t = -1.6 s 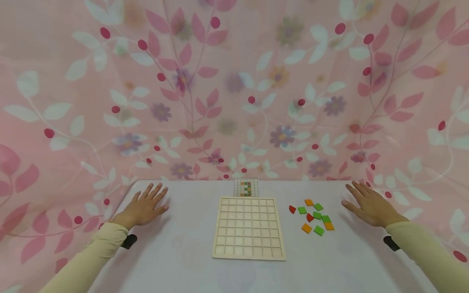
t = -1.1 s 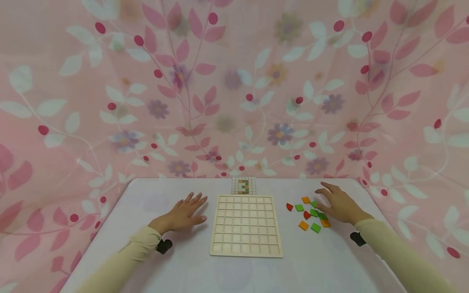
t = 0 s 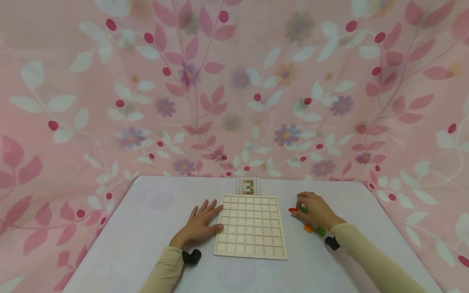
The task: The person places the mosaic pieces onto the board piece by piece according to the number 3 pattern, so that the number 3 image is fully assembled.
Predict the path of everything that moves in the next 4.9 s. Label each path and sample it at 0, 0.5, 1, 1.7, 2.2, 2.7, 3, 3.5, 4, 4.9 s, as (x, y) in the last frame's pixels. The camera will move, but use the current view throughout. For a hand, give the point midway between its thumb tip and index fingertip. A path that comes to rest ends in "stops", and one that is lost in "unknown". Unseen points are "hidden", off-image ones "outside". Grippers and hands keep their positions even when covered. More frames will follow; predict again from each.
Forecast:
red quarter-circle mosaic piece: (292, 210) (292, 211) (291, 210) (286, 204) (277, 200) (269, 202) (264, 204) (258, 205) stops
right hand: (294, 215) (293, 215) (293, 213) (289, 207) (279, 203) (271, 206) (265, 208) (260, 208) (257, 204) (255, 208)

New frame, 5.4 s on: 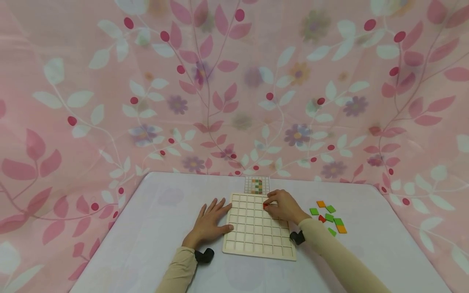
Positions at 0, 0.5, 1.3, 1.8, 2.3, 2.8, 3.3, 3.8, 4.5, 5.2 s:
green square mosaic piece: (314, 212) (314, 212) (314, 212) (314, 212) (314, 212) (314, 212) (313, 211) (312, 210) (302, 204) (288, 203)
right hand: (263, 207) (263, 207) (269, 201) (298, 204) (316, 212) (315, 213) (315, 215) (315, 214) (305, 206) (290, 205)

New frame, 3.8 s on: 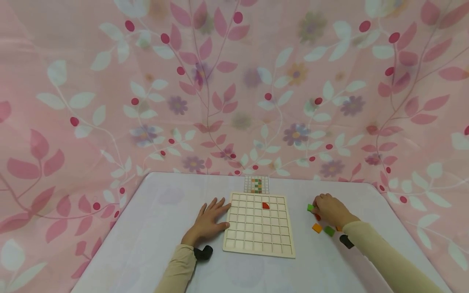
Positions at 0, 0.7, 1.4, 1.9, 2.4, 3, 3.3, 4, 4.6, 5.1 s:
green square mosaic piece: (311, 208) (301, 202) (287, 201) (277, 202) (270, 202) (263, 201) (259, 204) stops
right hand: (313, 212) (304, 204) (289, 203) (279, 205) (272, 205) (265, 204) (261, 206) stops

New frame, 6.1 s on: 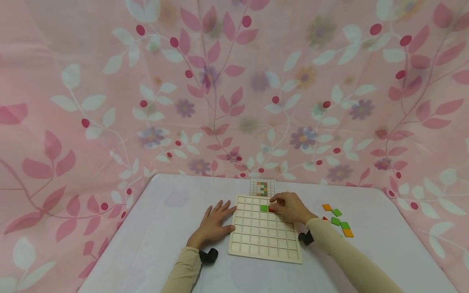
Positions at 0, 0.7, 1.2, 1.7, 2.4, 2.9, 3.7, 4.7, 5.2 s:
orange square mosaic piece: (327, 208) (327, 208) (327, 208) (327, 207) (324, 209) (324, 206) (307, 203) (282, 204) (273, 205)
right hand: (269, 206) (306, 199) (329, 207) (328, 211) (326, 213) (326, 210) (309, 205) (284, 205) (276, 207)

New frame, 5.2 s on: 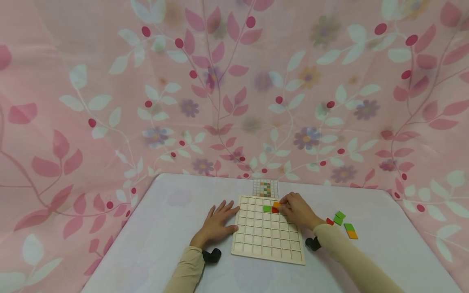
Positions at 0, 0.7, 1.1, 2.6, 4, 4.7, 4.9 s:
orange square mosaic piece: (276, 205) (266, 205) (260, 207) stops
right hand: (279, 207) (268, 207) (261, 208) (260, 210) (259, 209) (279, 209) (290, 210)

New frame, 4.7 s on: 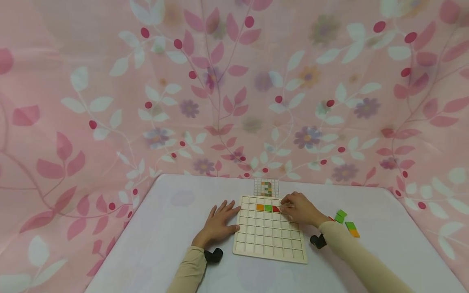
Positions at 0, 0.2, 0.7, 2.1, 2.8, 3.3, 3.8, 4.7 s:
green square mosaic piece: (339, 219) (339, 219) hidden (336, 224) (333, 225) (332, 222) (320, 217) (294, 211)
right hand: (280, 208) (291, 209) (321, 214) (332, 227) (333, 227) (333, 225) (322, 219) (295, 212)

